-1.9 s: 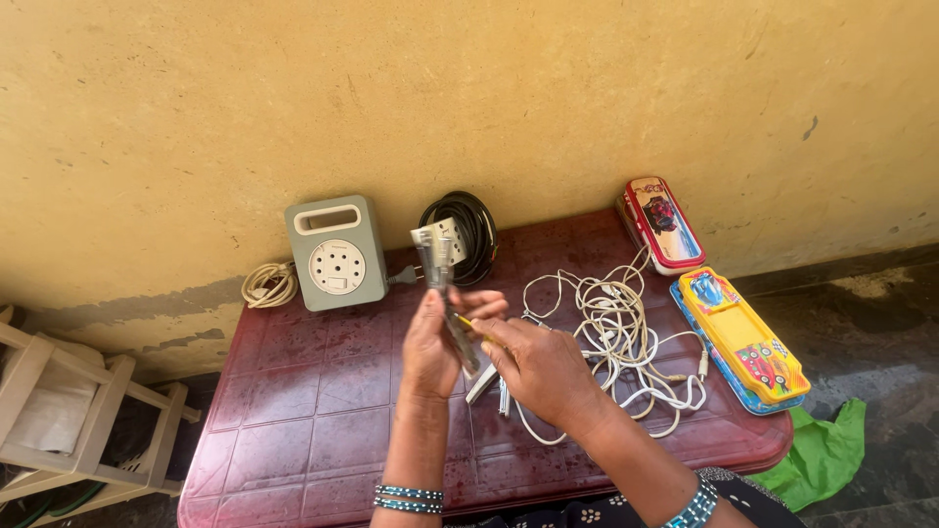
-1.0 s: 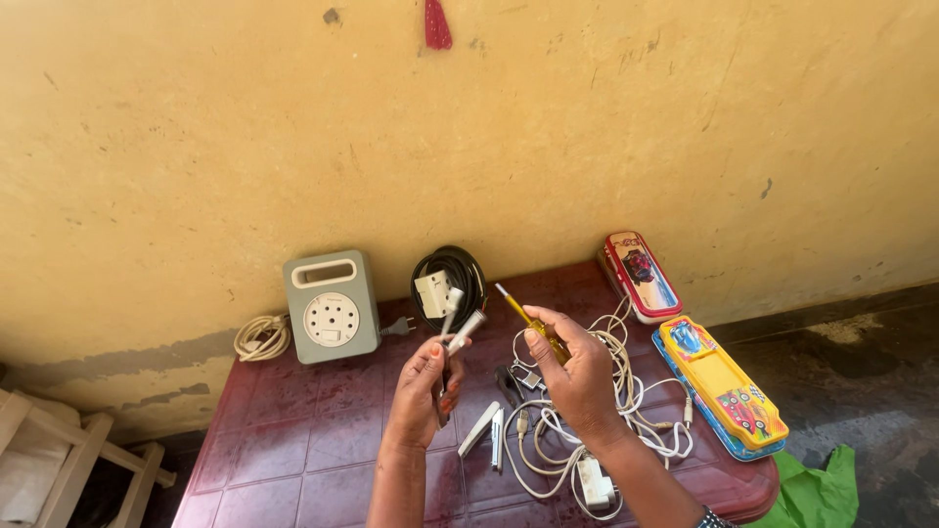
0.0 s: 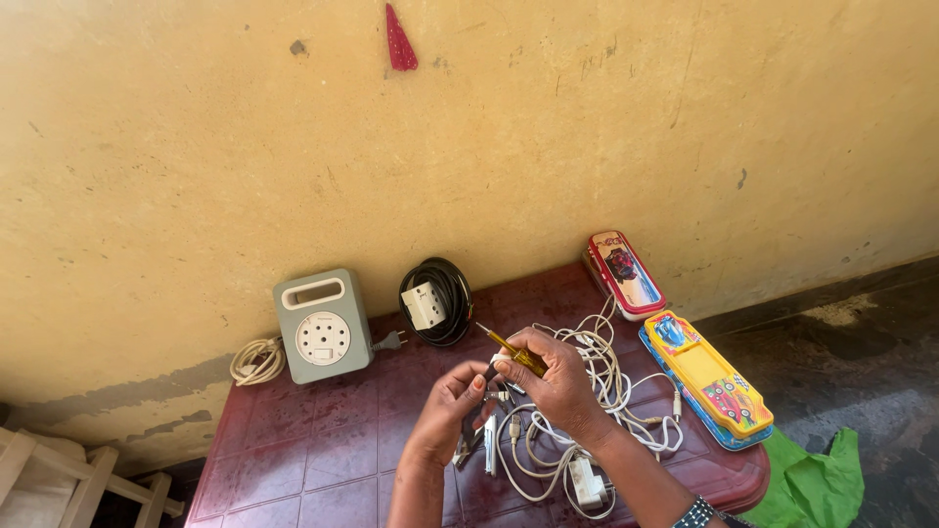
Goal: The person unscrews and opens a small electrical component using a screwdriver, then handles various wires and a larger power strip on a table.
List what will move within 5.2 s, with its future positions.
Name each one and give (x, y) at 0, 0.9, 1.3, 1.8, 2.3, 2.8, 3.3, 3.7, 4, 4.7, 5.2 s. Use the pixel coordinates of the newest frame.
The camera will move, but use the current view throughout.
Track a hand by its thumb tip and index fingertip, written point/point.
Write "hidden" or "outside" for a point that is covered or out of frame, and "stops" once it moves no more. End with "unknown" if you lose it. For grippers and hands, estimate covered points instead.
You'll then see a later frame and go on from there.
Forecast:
yellow screwdriver: (516, 353) (498, 370) (476, 393) (501, 366) (466, 387) (466, 384) (475, 393) (477, 395) (451, 409) (469, 412) (471, 378)
metal stapler with white tip: (484, 384) (417, 380) (418, 379) (413, 358) (415, 355) (424, 356) (429, 354) (352, 363) (370, 365) (400, 358) (413, 363)
left hand: (487, 378)/(495, 381) (378, 349)/(399, 358) (371, 353)/(394, 354) (401, 350)/(425, 347) (410, 352)/(424, 338) (420, 353)/(432, 347) (426, 349)/(440, 364) (328, 354)/(363, 361) (348, 353)/(380, 361) (394, 352)/(415, 365) (393, 350)/(426, 356)
right hand: (498, 363)/(507, 355) (483, 387)/(485, 383) (452, 428)/(460, 396) (483, 386)/(493, 376) (481, 402)/(466, 384) (483, 399)/(474, 383) (474, 397)/(468, 384) (483, 417)/(477, 401) (463, 420)/(451, 405) (468, 422)/(463, 408) (480, 395)/(470, 371)

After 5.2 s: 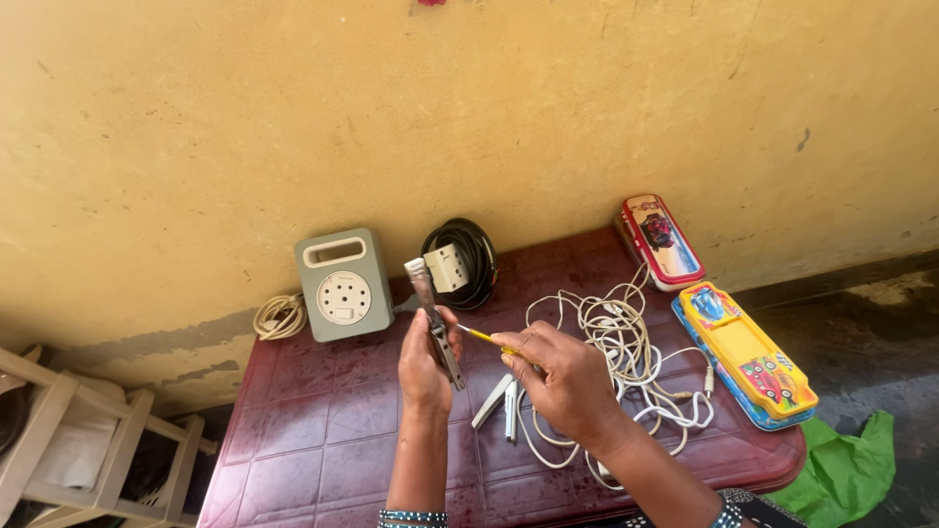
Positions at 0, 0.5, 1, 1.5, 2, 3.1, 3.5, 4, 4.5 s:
yellow screwdriver: (496, 343) (502, 346) (509, 332) (537, 339) hidden hidden (510, 328) (562, 301) (525, 335)
metal stapler with white tip: (436, 326) (473, 332) (494, 318) (522, 309) (524, 329) (513, 328) (503, 319) (429, 325) (489, 337)
left hand: (416, 312)/(449, 319) (456, 318)/(485, 325) (478, 319)/(493, 300) (505, 323)/(511, 308) (499, 319)/(497, 296) (476, 320)/(490, 294) (481, 318)/(488, 313) (399, 310)/(406, 307) (461, 314)/(477, 310)
right hand: (505, 361)/(495, 336) (512, 366)/(500, 342) (515, 340)/(506, 329) (543, 319)/(521, 330) (541, 323)/(534, 329) (534, 327)/(533, 323) (524, 331)/(520, 333) (546, 309)/(547, 320) (510, 336)/(515, 362)

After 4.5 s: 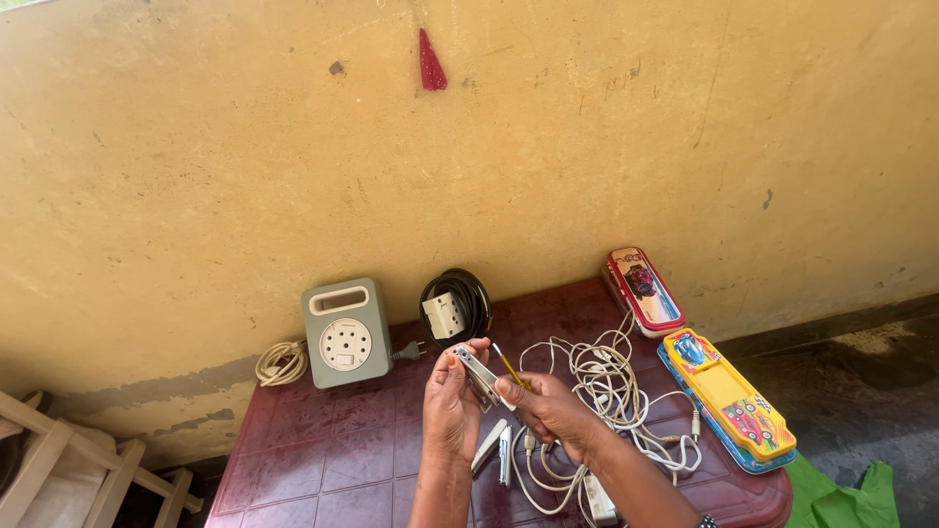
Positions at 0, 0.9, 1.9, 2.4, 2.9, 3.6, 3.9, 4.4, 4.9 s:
yellow screwdriver: (515, 375) (532, 367) (304, 468) (244, 451) (254, 409) (287, 410) (281, 420) (391, 406) (568, 360)
metal stapler with white tip: (481, 377) (481, 371) (328, 449) (236, 464) (269, 423) (267, 417) (260, 422) stops
left hand: (454, 355)/(469, 351) (491, 378)/(491, 368) (325, 419)/(339, 398) (260, 432)/(269, 404) (213, 445)/(216, 435) (257, 453)/(253, 440) (250, 453)/(254, 450) outside/(357, 511) outside
right hand: (500, 376)/(506, 402) (494, 401)/(497, 385) (316, 456)/(281, 449) (249, 453)/(233, 444) (273, 398)/(257, 404) (277, 438)/(294, 423) (278, 444)/(287, 429) (388, 425)/(393, 405) (558, 378)/(562, 365)

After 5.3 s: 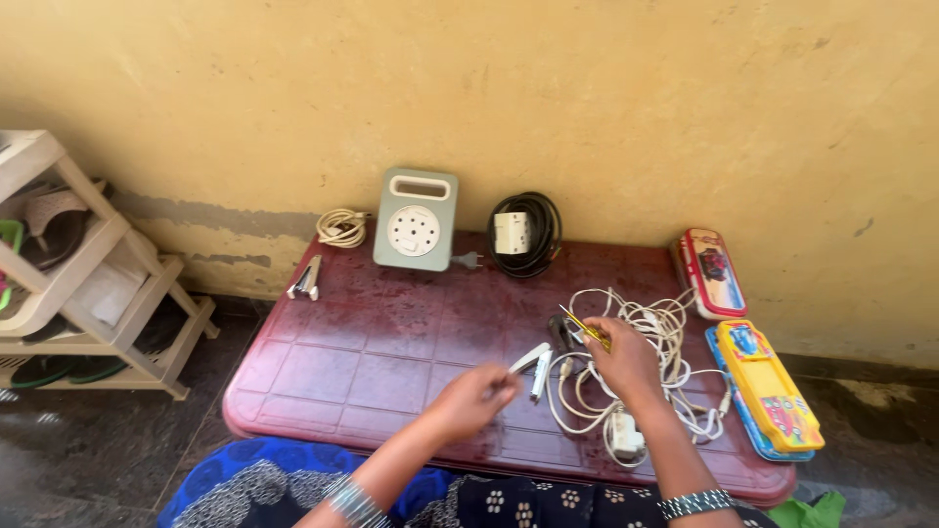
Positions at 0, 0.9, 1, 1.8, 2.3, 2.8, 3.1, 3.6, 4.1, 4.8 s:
yellow screwdriver: (590, 331) (608, 303) (601, 299) (615, 296) (567, 322) (562, 325) (560, 326) (560, 325) (559, 325) (605, 293)
silver and white stapler: (534, 365) (510, 318) (516, 309) (581, 347) (539, 382) (536, 384) (537, 386) (535, 385) (535, 385) (572, 364)
grey extension socket box: (415, 220) (415, 220) (415, 220) (415, 220) (413, 233) (408, 207) (418, 203) (422, 204) (423, 205) (448, 207)
left hand: (513, 395)/(516, 389) (520, 317)/(527, 296) (526, 307)/(533, 285) (536, 307)/(536, 301) (392, 212)/(370, 208) (398, 208)/(382, 197) (406, 209)/(391, 188) (407, 213)/(384, 185) (404, 222)/(373, 188) (573, 334)/(600, 361)
right hand: (585, 340)/(589, 321) (594, 304)/(602, 293) (589, 304)/(595, 295) (601, 303)/(595, 310) (558, 325)/(554, 345) (556, 327)/(551, 348) (555, 330)/(551, 352) (555, 328)/(551, 350) (552, 326)/(554, 349) (605, 302)/(584, 316)

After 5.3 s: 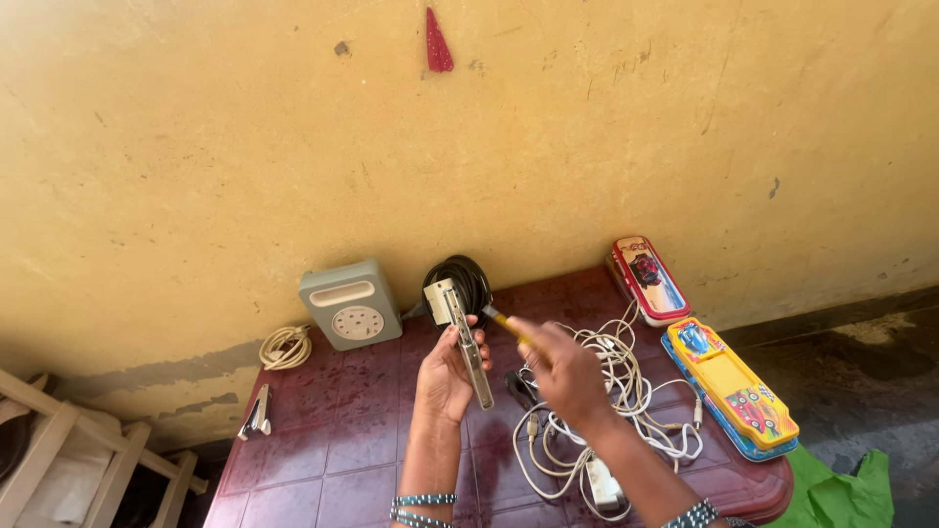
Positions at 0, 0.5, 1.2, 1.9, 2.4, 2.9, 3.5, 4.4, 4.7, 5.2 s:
yellow screwdriver: (516, 334) (475, 358) (478, 372) (473, 376) (471, 367) (482, 376) (461, 381) (498, 369) (486, 374) (482, 358)
silver and white stapler: (468, 346) (453, 359) (462, 365) (431, 365) (456, 367) (452, 364) (420, 373) (454, 341) (450, 372) (443, 375)
left hand: (454, 330)/(472, 321) (437, 338)/(456, 331) (441, 339)/(463, 350) (408, 342)/(430, 345) (439, 339)/(457, 345) (428, 338)/(451, 339) (403, 343)/(417, 347) (450, 341)/(461, 355) (438, 341)/(452, 348) (427, 343)/(438, 350)
right hand: (523, 348)/(516, 321) (488, 381)/(476, 358) (483, 382)/(474, 383) (476, 389)/(466, 358) (483, 388)/(477, 363) (474, 382)/(473, 370) (469, 396)/(462, 366) (485, 376)/(480, 363) (476, 383)/(473, 387) (484, 373)/(484, 353)

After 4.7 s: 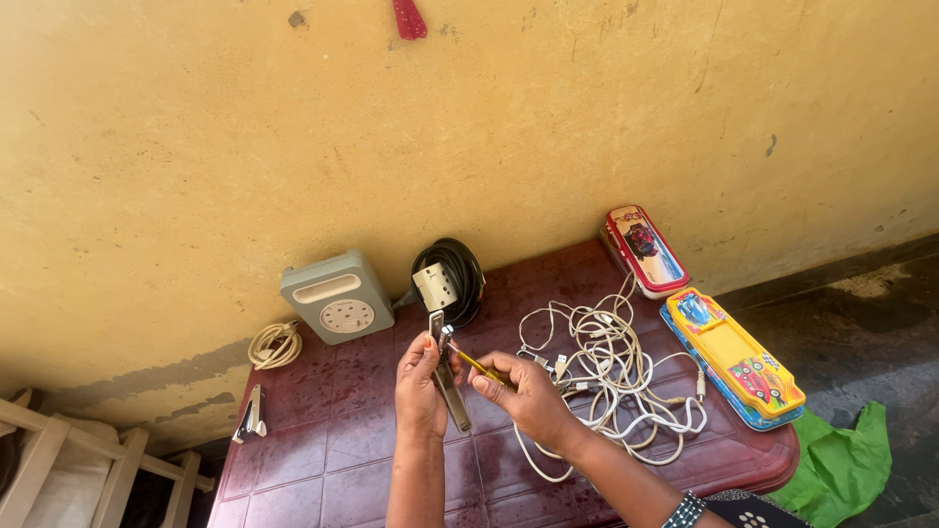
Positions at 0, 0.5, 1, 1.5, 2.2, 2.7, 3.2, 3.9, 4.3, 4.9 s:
yellow screwdriver: (484, 370) (478, 354) (533, 333) (494, 388) (481, 397) (513, 359) (482, 352) (558, 282) (498, 347) (505, 339)
silver and white stapler: (446, 370) (439, 372) (476, 367) (443, 365) (435, 363) (413, 339) (444, 354) (455, 358) stops
left hand: (432, 338)/(446, 344) (420, 339)/(432, 346) (473, 344)/(481, 356) (422, 335)/(441, 344) (401, 335)/(425, 337) (409, 340)/(431, 342) (430, 347)/(457, 357) (443, 350)/(466, 372) (443, 346)/(468, 365) (448, 353)/(465, 367)
right hand: (474, 380)/(472, 384) (482, 370)/(481, 348) (502, 348)/(506, 336) (473, 391)/(493, 389) (459, 415)/(467, 392) (500, 372)/(506, 354) (507, 362)/(487, 346) (570, 298)/(559, 285) (521, 358)/(498, 343) (528, 358)/(504, 337)

